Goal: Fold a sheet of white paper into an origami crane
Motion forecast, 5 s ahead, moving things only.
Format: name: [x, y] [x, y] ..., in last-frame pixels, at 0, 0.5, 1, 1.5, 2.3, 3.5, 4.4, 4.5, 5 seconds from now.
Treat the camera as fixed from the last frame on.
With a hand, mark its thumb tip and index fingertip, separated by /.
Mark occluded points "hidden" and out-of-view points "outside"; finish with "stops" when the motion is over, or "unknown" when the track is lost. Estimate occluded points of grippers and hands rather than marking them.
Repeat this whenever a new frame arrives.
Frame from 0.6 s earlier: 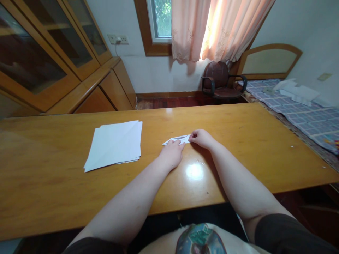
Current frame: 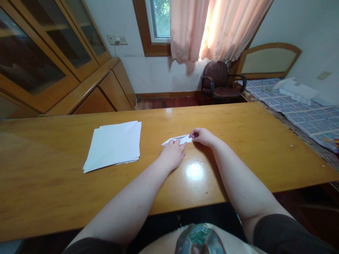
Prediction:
left hand: [185, 154]/[186, 143] [188, 154]/[187, 142] [188, 154]/[188, 141] [189, 154]/[188, 142] [184, 149]/[180, 147] [179, 146]/[182, 140] [179, 144]/[174, 134] [179, 144]/[175, 134] [179, 140]/[178, 138]
right hand: [193, 141]/[190, 138] [193, 139]/[192, 136] [192, 141]/[192, 137] [191, 141]/[190, 138] [188, 140]/[181, 142] [185, 150]/[180, 141] [183, 142]/[185, 139] stops

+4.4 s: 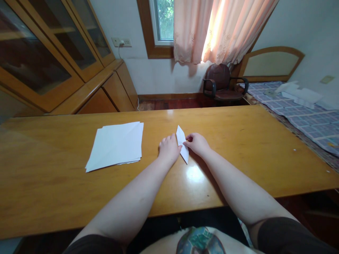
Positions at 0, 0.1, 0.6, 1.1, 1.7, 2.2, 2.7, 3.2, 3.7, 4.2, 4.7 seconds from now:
folded white origami paper: [182, 145] [183, 145] [182, 146] [183, 141] [181, 139] [184, 130] [183, 136] [182, 135] [187, 134] [185, 143] [180, 152]
left hand: [181, 146]/[176, 135] [181, 146]/[177, 135] [181, 142]/[180, 139] [182, 139]/[183, 138] [181, 139]/[179, 138] [184, 139]/[187, 137] [180, 135]/[177, 131] [181, 136]/[180, 135] [182, 137]/[182, 137] [184, 138]/[183, 134] [185, 138]/[183, 139]
right hand: [185, 143]/[186, 140] [185, 143]/[186, 139] [183, 141]/[186, 141] [185, 137]/[186, 140] [185, 137]/[184, 140] [185, 134]/[184, 137] [186, 135]/[186, 137] [183, 137]/[184, 134] [185, 137]/[184, 135] [183, 140]/[181, 138] [178, 149]/[180, 151]

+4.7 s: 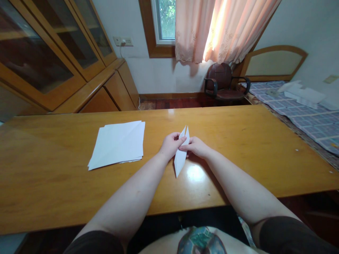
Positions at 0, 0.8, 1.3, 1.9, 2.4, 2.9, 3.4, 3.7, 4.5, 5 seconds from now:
folded white origami paper: [181, 152] [184, 160] [185, 158] [184, 152] [184, 153] [186, 150] stops
left hand: [187, 138]/[185, 139] [182, 134]/[183, 138] [185, 136]/[185, 136] [185, 135]/[185, 136] [179, 143]/[183, 137] [183, 155]/[186, 148] [185, 152]/[184, 149] [186, 156]/[186, 148] [186, 159]/[185, 147] [186, 146]/[183, 149]
right hand: [180, 148]/[181, 150] [180, 158]/[184, 159] [179, 152]/[184, 156] [180, 149]/[185, 153] [184, 146]/[188, 146] [187, 143]/[184, 144] [190, 146]/[184, 143] [189, 147]/[184, 142] [190, 146]/[187, 147] [186, 147]/[187, 146]

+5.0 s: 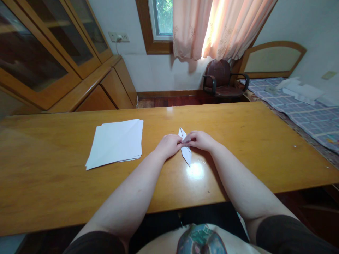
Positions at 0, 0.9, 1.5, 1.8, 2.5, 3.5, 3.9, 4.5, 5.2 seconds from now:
folded white origami paper: [185, 147] [185, 145] [185, 145] [185, 145] [185, 145] [180, 138] [182, 142] [181, 143] [183, 141]
left hand: [185, 144]/[182, 147] [182, 141]/[182, 130] [184, 145]/[185, 136] [185, 147]/[184, 134] [187, 149]/[186, 135] [180, 135]/[171, 121] [181, 132]/[181, 135] [181, 133]/[181, 134] [184, 136]/[182, 131]
right hand: [185, 145]/[186, 144] [185, 141]/[189, 137] [186, 140]/[185, 135] [186, 140]/[185, 133] [185, 140]/[185, 135] [184, 133]/[185, 127] [185, 134]/[186, 137] [182, 138]/[186, 140] [184, 135]/[189, 139]

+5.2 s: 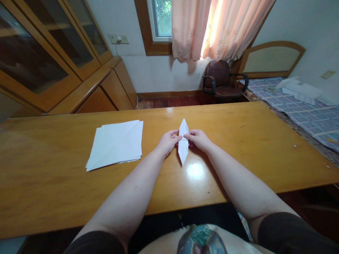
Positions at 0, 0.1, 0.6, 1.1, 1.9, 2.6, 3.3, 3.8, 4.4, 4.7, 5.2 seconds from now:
folded white origami paper: [183, 142] [184, 142] [184, 142] [183, 144] [184, 139] [182, 136] [184, 139] [183, 143] [185, 143] [184, 135] [182, 134]
left hand: [183, 137]/[182, 131] [184, 137]/[183, 131] [184, 136]/[182, 137] [183, 134]/[180, 137] [184, 136]/[182, 134] [180, 140]/[182, 138] [176, 141]/[183, 141] [182, 153]/[183, 135] [183, 148]/[185, 138] [180, 142]/[184, 142] [183, 143]/[181, 143]
right hand: [183, 135]/[188, 140] [182, 137]/[188, 141] [183, 139]/[186, 142] [182, 142]/[184, 144] [184, 136]/[185, 135] [186, 139]/[183, 141] [190, 137]/[184, 135] [188, 141]/[182, 139] [187, 142]/[183, 141] [188, 139]/[185, 139] [185, 139]/[186, 141]

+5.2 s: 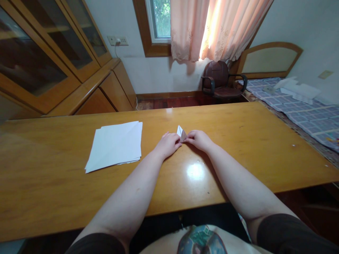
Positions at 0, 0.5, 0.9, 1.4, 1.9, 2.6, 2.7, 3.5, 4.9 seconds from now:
left hand: [182, 144]/[180, 144] [180, 139]/[179, 140] [179, 140]/[180, 132] [182, 144]/[183, 133] [183, 145]/[184, 133] [186, 149]/[184, 135] [187, 150]/[185, 135] [182, 144]/[187, 138] [182, 144]/[186, 137]
right hand: [184, 140]/[186, 141] [183, 140]/[187, 143] [184, 142]/[186, 138] [186, 138]/[184, 135] [184, 139]/[183, 135] [184, 141]/[183, 136] [185, 137]/[182, 134] [185, 136]/[185, 129] [184, 141]/[186, 129]

